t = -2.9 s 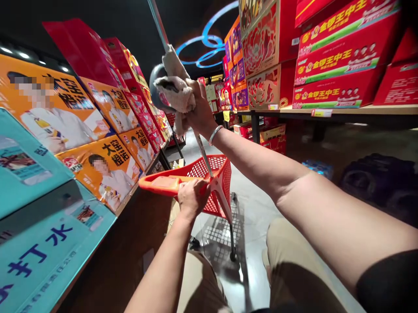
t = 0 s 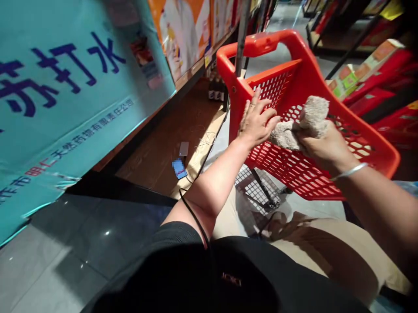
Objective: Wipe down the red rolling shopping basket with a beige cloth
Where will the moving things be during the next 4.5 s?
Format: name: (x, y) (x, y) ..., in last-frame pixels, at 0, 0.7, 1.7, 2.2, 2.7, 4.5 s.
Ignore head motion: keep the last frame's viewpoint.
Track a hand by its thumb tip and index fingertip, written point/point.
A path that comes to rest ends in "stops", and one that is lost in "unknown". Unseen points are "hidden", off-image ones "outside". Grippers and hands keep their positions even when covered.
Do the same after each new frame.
red rolling shopping basket: (300, 130) (288, 129) (286, 122) (286, 120) (282, 118) (287, 120)
beige cloth: (302, 124) (293, 134) (261, 139) (250, 141) (244, 125) (281, 131)
left hand: (278, 117)/(276, 116) (268, 118)/(262, 122) (250, 130)/(252, 129) (256, 132)/(249, 128) (262, 130)/(252, 127) (258, 131)/(251, 127)
right hand: (293, 135)/(297, 131) (295, 145)/(292, 134) unknown

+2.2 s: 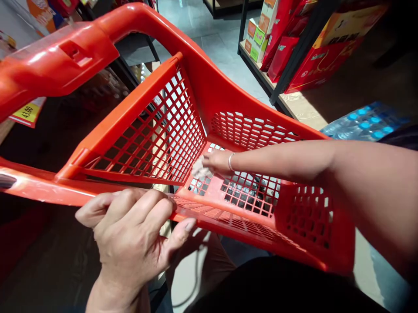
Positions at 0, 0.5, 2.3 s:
beige cloth: (201, 169) (180, 161) (226, 138)
right hand: (207, 167)/(206, 162) (173, 164)/(180, 153) (222, 152)/(222, 150)

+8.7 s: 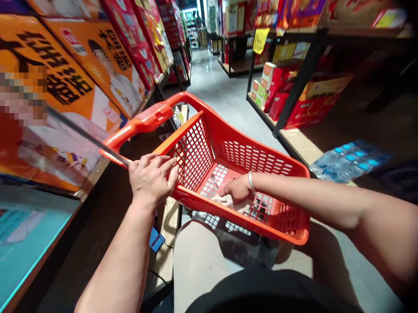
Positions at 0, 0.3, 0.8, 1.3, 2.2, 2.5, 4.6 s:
red rolling shopping basket: (225, 178) (233, 172) (234, 184) (245, 180) (240, 182) (239, 183) hidden
beige cloth: (225, 199) (204, 183) (237, 176) (254, 167) (237, 187) (260, 167) hidden
left hand: (176, 167)/(177, 160) (180, 166)/(179, 162) (214, 189)/(209, 172) (207, 190)/(223, 176) unknown
right hand: (233, 199)/(221, 199) (221, 209)/(201, 190) (257, 188)/(239, 181) (264, 176)/(261, 152) (237, 200)/(225, 174) (239, 176)/(251, 152) unknown

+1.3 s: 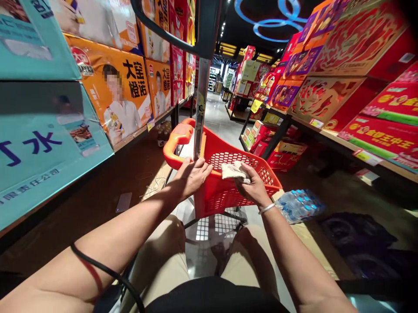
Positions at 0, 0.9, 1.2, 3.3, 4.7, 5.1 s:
red rolling shopping basket: (225, 174) (223, 172) (222, 172) hidden (212, 175) (208, 173)
beige cloth: (233, 171) (220, 178) (235, 164) hidden (230, 180) (228, 181)
right hand: (237, 179)/(239, 163) (217, 189)/(215, 166) (223, 166)/(233, 156) unknown

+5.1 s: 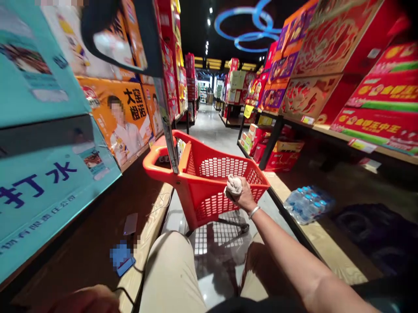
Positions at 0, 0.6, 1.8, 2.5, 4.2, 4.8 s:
red rolling shopping basket: (212, 181) (216, 183) (216, 180) (218, 178) (222, 177) (221, 178)
beige cloth: (233, 186) (233, 187) (229, 180) (197, 178) (217, 183) (199, 184)
right hand: (227, 191)/(234, 179) (227, 192)/(232, 182) (224, 187)/(227, 174) (193, 184)/(193, 174) (213, 189)/(214, 174) (196, 190)/(194, 179)

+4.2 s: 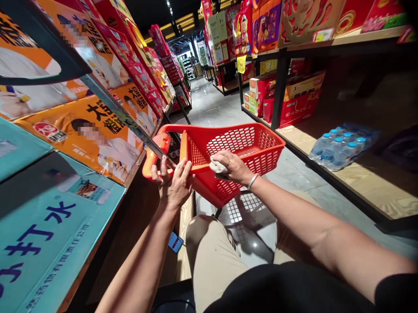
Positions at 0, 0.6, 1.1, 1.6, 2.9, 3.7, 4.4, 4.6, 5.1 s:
beige cloth: (218, 167) (200, 174) (201, 170) (208, 193) (223, 185) (233, 192) (243, 178) (243, 186) (231, 172)
left hand: (192, 179)/(193, 165) (191, 177)/(196, 165) (192, 172)/(195, 163) (194, 172)/(196, 164) (207, 163)/(206, 166) (206, 165)/(206, 167) (205, 168)/(206, 169) (208, 166)/(205, 169) (211, 168)/(205, 170)
right hand: (216, 173)/(212, 158) (200, 180)/(193, 171) (198, 191)/(190, 191) (209, 198)/(205, 197) (225, 190)/(216, 186) (233, 197)/(228, 199) (249, 185)/(239, 177) (251, 185)/(240, 182) (233, 176)/(225, 174)

